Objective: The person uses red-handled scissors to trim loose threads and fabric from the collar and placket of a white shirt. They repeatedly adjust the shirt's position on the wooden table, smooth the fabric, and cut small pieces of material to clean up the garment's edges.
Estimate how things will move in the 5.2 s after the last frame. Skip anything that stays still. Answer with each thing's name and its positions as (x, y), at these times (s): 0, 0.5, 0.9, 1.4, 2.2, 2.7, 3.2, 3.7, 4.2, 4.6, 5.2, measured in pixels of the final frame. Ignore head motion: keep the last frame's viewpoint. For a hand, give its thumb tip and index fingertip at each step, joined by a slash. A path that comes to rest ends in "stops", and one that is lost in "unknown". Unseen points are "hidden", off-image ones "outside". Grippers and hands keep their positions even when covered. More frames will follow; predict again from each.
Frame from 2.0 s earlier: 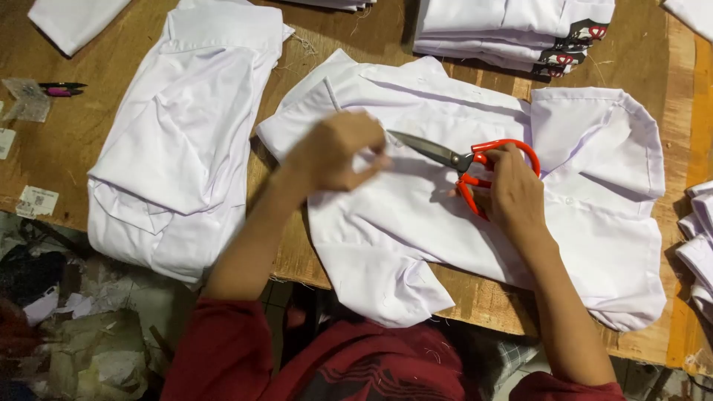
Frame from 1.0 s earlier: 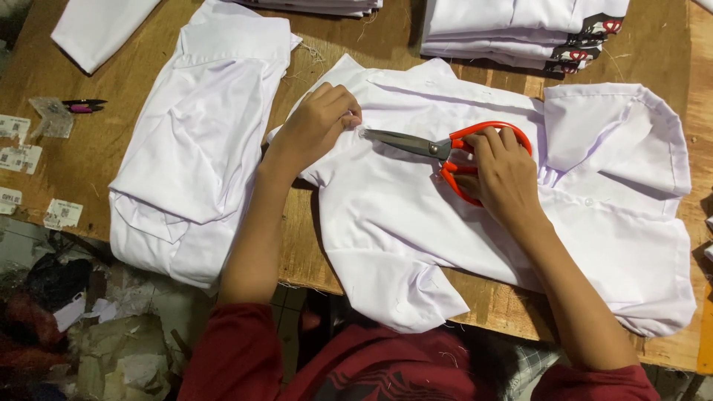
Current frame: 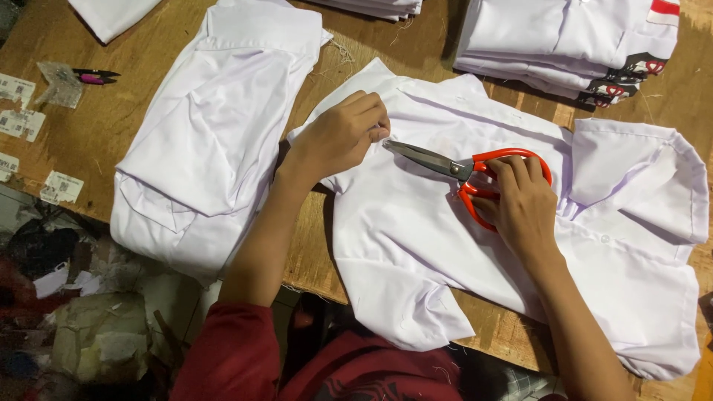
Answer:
red-handled scissors: (465, 170) (461, 171) (460, 175) (546, 197) outside outside outside outside outside stops
white short-sleeved button shirt: (485, 215) (482, 213) (484, 214) (503, 218) (478, 211) (500, 217) (513, 222) (495, 208) (486, 207) (493, 207) (499, 207)
left hand: (387, 128)/(380, 134) (380, 127)/(380, 137) (377, 121)/(381, 134) (460, 230)/(458, 226) (514, 309)/(512, 280) (510, 262)/(492, 257) (553, 335)/(593, 299) (584, 275)/(583, 265) (600, 253)/(562, 259) (625, 237)/(633, 232) outside
right hand: (471, 194)/(491, 165) (471, 195)/(486, 166) (473, 195)/(486, 173) (525, 216)/(560, 191) (679, 324)/outside (703, 361)/outside (663, 356)/(697, 347) outside/(691, 346) outside outside/(708, 299) outside/(710, 306)

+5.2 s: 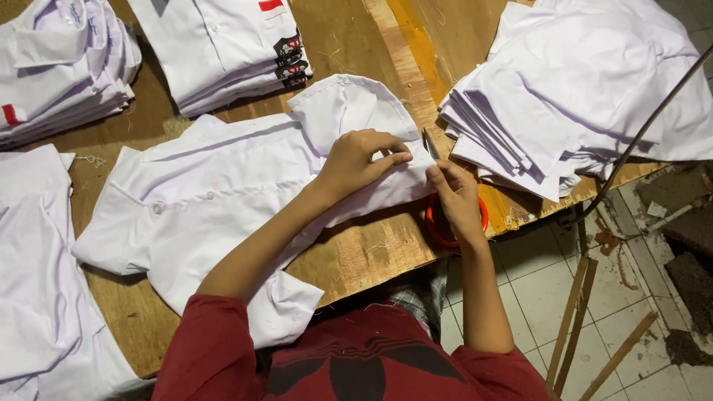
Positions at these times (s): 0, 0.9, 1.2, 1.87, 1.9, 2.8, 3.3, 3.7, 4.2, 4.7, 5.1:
left hand: (408, 156)/(404, 155) (415, 174)/(403, 136) (399, 154)/(391, 156) (366, 124)/(367, 120) (363, 119)/(365, 117) (327, 89)/(330, 93) (325, 93)/(328, 97) (326, 95)/(328, 103) (326, 94)/(326, 103) stops
right hand: (432, 167)/(424, 166) (429, 143)/(420, 151) (417, 153)/(419, 149) (398, 210)/(394, 205) (398, 207)/(394, 207) (352, 211)/(348, 207) (345, 154)/(336, 136) (341, 157)/(345, 153) (339, 185)/(341, 175) (361, 191)/(355, 159) (357, 210)/(349, 202)

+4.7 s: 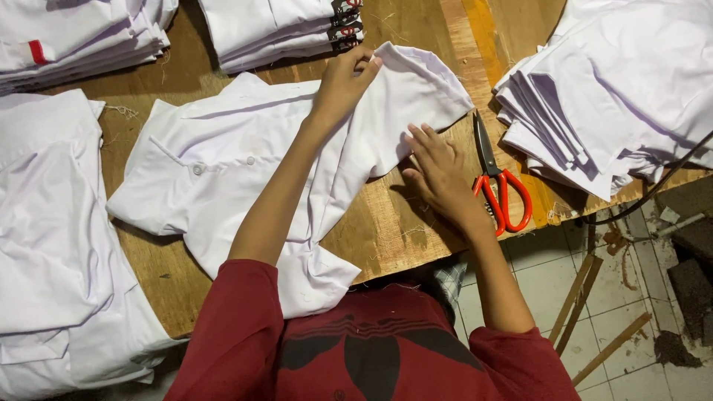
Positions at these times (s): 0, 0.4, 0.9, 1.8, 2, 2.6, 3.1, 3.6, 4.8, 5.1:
white short-sleeved button shirt: (286, 170) (286, 171) (287, 169) (313, 166) (314, 167) (317, 171) (315, 170) (316, 169) (319, 169) (314, 174)
left hand: (380, 59)/(380, 68) (376, 61)/(379, 65) (380, 57)/(381, 61) (440, 227)/(442, 208) (405, 219)/(394, 192) (342, 236)/(332, 208) (318, 197)/(318, 201) (319, 200)/(320, 203) (310, 275)/(306, 252) (282, 249)/(297, 240)
right hand: (407, 171)/(406, 135) (400, 189)/(392, 180) (377, 207)/(367, 182) (500, 183)/(508, 178) (502, 178)/(507, 177) (497, 153)/(504, 150) (447, 173)/(449, 158) (437, 186)/(437, 185) (398, 193)/(385, 189) (335, 255)/(329, 247)

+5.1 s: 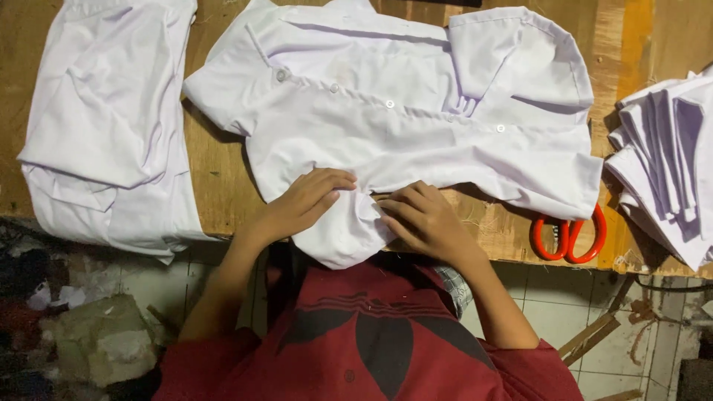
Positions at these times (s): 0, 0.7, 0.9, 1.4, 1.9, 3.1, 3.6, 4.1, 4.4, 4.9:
white short-sleeved button shirt: (396, 128) (393, 128) (394, 130) (394, 130) (394, 128) (399, 115) (401, 103) stops
left hand: (338, 192)/(354, 189) (339, 184)/(349, 187) (338, 186)/(347, 190) (341, 187)/(350, 190) (332, 204)/(341, 206) (287, 65)/(293, 94) (316, 34)/(304, 72) (321, 78)/(311, 73) (307, 59)/(294, 91) (306, 61)/(289, 89)
right hand: (384, 218)/(380, 208) (338, 233)/(335, 232) (346, 236)/(346, 238) (452, 203)/(438, 191) (367, 238)/(370, 209) (418, 120)/(412, 74) (412, 100)/(409, 97) (419, 82)/(423, 93) (410, 75)/(412, 89) (410, 73)/(406, 83)

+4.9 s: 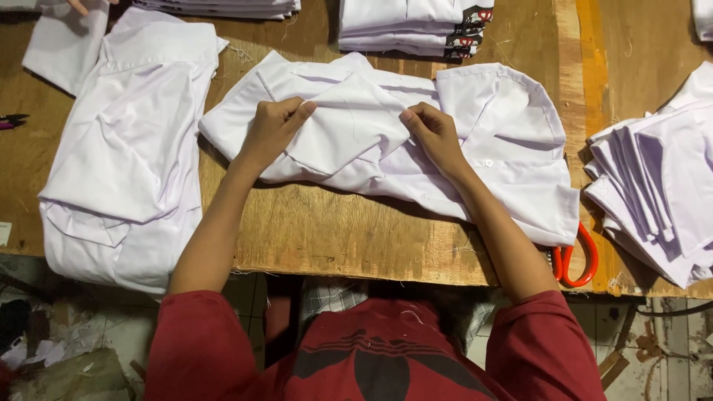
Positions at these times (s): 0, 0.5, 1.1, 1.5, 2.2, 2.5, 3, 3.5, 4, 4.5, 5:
left hand: (312, 104)/(295, 129) (311, 105)/(300, 126) (310, 104)/(310, 118) (312, 107)/(313, 117) (323, 120)/(329, 128) (323, 122)/(327, 127) (325, 123)/(330, 128) (324, 121)/(330, 129) (310, 106)/(319, 114) (286, 89)/(302, 86) (291, 129)/(282, 111)
right hand: (403, 113)/(399, 122) (402, 112)/(397, 120) (401, 112)/(398, 121) (402, 115)/(397, 119) (360, 151)/(363, 148) (372, 144)/(374, 143) (366, 158)/(365, 151) (364, 161)/(365, 149) (364, 225)/(361, 229) (383, 178)/(378, 158) (401, 131)/(397, 118)

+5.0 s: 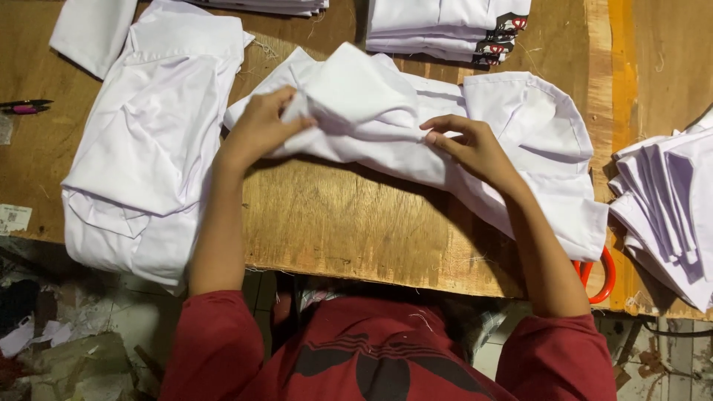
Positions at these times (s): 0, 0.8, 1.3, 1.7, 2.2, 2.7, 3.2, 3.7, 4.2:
white short-sleeved button shirt: (421, 136) (417, 157) (414, 164) (413, 164) (416, 167) (374, 137) (413, 165) (411, 177) (402, 181)
left hand: (314, 129)/(305, 111) (267, 216)/(296, 204) (264, 186)/(302, 185) (255, 139)/(226, 130) (277, 161)/(236, 121) (260, 57)/outside (385, 48)/outside (384, 188)/(356, 207) (365, 188)/(358, 167)
right hand: (425, 136)/(422, 123) (467, 214)/(457, 205) (376, 235)/(368, 225) (383, 214)/(378, 200) (406, 119)/(418, 98) (438, 104)/(453, 112) (446, 193)/(465, 201) (476, 243)/(485, 218) (474, 243)/(480, 226)

